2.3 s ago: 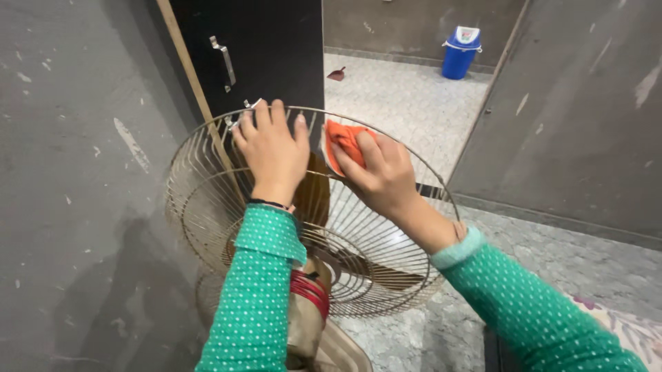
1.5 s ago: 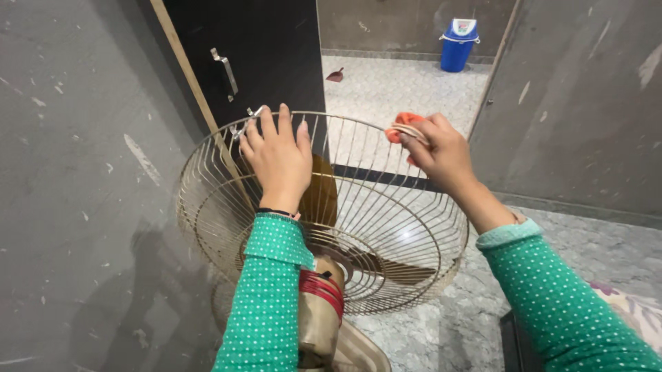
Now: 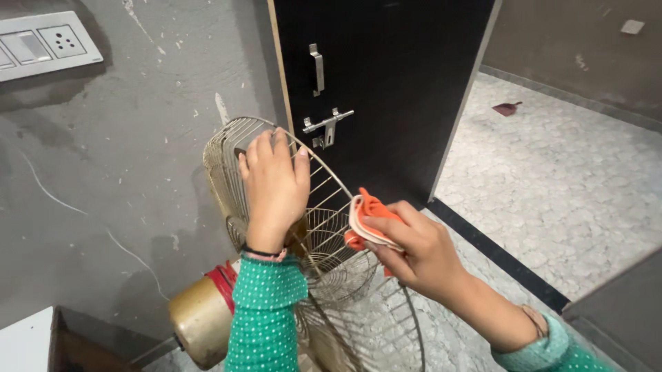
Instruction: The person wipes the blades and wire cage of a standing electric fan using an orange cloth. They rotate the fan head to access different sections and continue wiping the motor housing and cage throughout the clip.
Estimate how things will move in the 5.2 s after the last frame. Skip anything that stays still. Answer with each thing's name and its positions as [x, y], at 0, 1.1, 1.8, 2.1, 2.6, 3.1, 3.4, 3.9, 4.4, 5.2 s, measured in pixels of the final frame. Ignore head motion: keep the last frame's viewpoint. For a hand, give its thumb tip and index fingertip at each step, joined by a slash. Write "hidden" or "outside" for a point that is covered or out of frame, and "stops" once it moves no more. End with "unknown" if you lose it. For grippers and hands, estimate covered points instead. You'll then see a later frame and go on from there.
orange cloth: [372, 220] [278, 191] [205, 149] [201, 149] [225, 175] [251, 172] [266, 172] [282, 197] [271, 198] [286, 207]
standing fan with wire cage: [303, 263] [284, 270] [250, 232] [244, 228] [269, 189] [301, 227] [309, 220] [309, 215] [310, 210] [314, 202]
left hand: [303, 152]/[280, 133] [252, 214]/[223, 195] [274, 217]/[212, 213] [271, 218]/[213, 207] [291, 196]/[259, 184] [275, 189]/[250, 198] [275, 194]/[263, 202] [278, 197]/[267, 209] [281, 191]/[274, 201] [287, 185]/[280, 195]
right hand: [373, 243]/[366, 217] [285, 214]/[275, 197] [205, 150]/[194, 147] [205, 146]/[187, 144] [225, 155]/[212, 156] [263, 181]/[244, 168] [272, 202]/[269, 169] [288, 214]/[274, 200] [275, 215]/[260, 200] [300, 220]/[279, 210]

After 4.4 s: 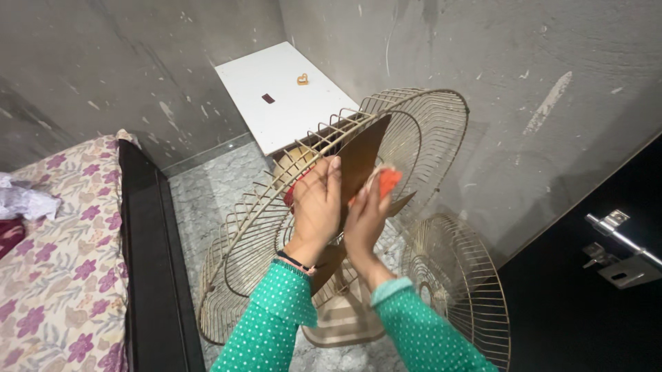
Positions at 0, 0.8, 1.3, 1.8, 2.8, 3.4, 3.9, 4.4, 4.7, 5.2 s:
orange cloth: [384, 183] [352, 191] [355, 195] [353, 195] [377, 170] [363, 172] [358, 187] [365, 195] [348, 178] [349, 156]
left hand: [335, 165]/[338, 168] [331, 163]/[337, 168] [331, 169]/[335, 166] [330, 168]/[334, 168] [324, 166]/[331, 174] [319, 167]/[324, 176] [310, 171]/[319, 175] [307, 171]/[316, 176] [304, 176]/[313, 178] [298, 183]/[311, 182]
right hand: [361, 191]/[377, 172] [335, 208]/[348, 185] [334, 209]/[343, 188] [326, 214]/[343, 187] [352, 182]/[362, 160] [334, 186]/[348, 162] [326, 204]/[350, 178] [339, 205]/[356, 182] [325, 204]/[336, 180] [323, 184]/[334, 160]

